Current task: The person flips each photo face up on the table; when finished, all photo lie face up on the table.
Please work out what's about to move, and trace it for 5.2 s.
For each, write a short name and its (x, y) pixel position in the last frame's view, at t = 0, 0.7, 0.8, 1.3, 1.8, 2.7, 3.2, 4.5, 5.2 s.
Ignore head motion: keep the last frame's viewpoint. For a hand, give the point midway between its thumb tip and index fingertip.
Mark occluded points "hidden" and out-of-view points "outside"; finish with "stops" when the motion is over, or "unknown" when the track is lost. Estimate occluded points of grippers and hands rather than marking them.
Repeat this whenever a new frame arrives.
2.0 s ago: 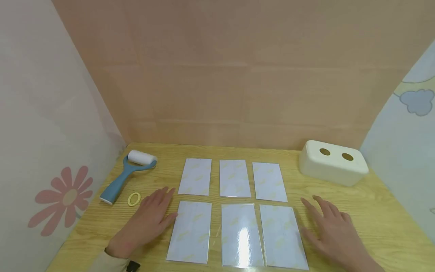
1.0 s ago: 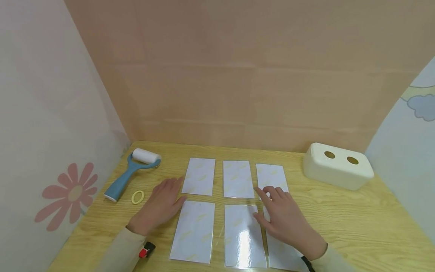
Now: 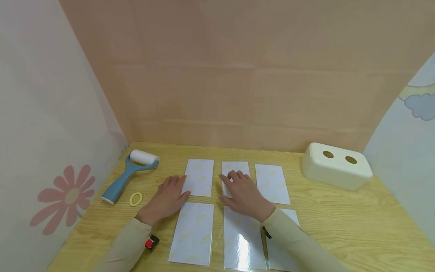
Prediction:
photo of a bowl of food: (198, 178) (198, 178) (198, 178) (199, 177) (200, 175) (207, 171) (210, 171) (208, 167) (205, 169)
left hand: (189, 186) (191, 185) (191, 185) (191, 183) (193, 176) (208, 168) (214, 176) (207, 177) (198, 177)
right hand: (224, 189) (214, 190) (214, 191) (215, 192) (209, 187) (212, 166) (218, 163) (226, 164) (223, 167)

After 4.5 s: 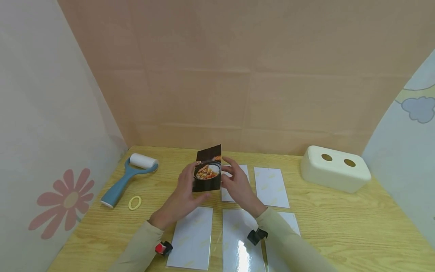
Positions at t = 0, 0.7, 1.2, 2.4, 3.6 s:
photo of a bowl of food: (207, 170) (204, 172) (201, 173) (199, 181) (198, 179)
left hand: (206, 180) (197, 179) (192, 180) (193, 187) (217, 192)
right hand: (225, 167) (222, 169) (217, 175) (212, 185) (232, 188)

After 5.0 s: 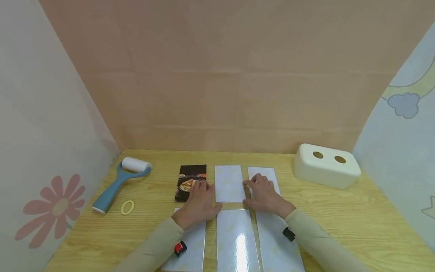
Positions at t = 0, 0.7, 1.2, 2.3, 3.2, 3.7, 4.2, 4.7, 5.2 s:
photo of a car at sunset: (230, 184) (230, 183) (230, 179) (236, 177) (235, 173) (232, 172) (230, 171) (231, 174) (229, 179)
left hand: (220, 199) (220, 202) (224, 191) (240, 189) (233, 187) (228, 186) (226, 184) (224, 185) (224, 190)
right hand: (247, 194) (247, 194) (244, 194) (244, 173) (251, 170) (250, 172) (250, 172) (250, 176) (246, 183)

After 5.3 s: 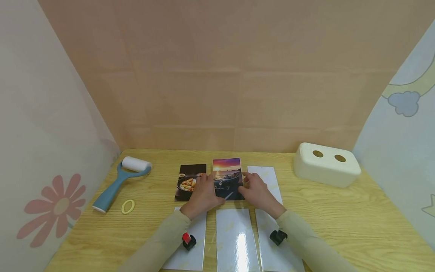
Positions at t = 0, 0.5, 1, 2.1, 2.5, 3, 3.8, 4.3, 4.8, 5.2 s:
left hand: (223, 189) (224, 187) (223, 186) (223, 188) (230, 187) (246, 193) (254, 204) (254, 200) (256, 200) (258, 197)
right hand: (245, 182) (244, 184) (243, 185) (243, 184) (245, 178) (255, 180) (282, 192) (284, 193) stops

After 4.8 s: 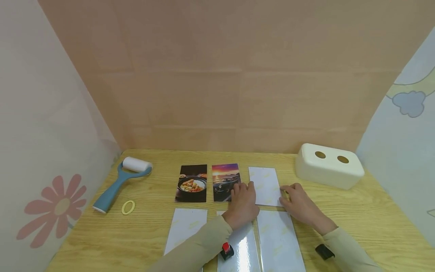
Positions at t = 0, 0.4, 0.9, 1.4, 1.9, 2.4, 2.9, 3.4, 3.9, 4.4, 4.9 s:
photo of a plate of tacos: (265, 186) (265, 186) (267, 184) (267, 181) (267, 178) (268, 179) (268, 177) (268, 174) (266, 170) (265, 171) (263, 180)
left hand: (257, 202) (258, 198) (260, 191) (264, 186) (270, 180) (273, 182) (270, 181) (261, 177) (266, 185) (263, 184) (265, 193)
right hand: (285, 195) (285, 197) (284, 197) (281, 194) (276, 190) (279, 179) (285, 171) (287, 167) (289, 168) (285, 174) (281, 183)

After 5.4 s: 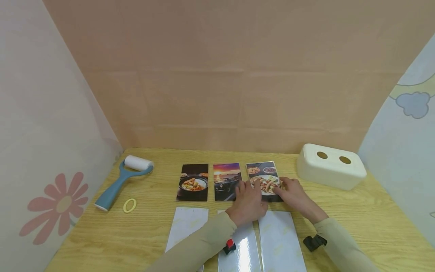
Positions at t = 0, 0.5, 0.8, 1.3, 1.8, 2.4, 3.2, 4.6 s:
left hand: (267, 195) (268, 197) (268, 196) (268, 195) (265, 198) (250, 203) (216, 211) (177, 231)
right hand: (282, 185) (282, 185) (282, 186) (283, 184) (277, 182) (267, 192) (257, 205) (225, 239)

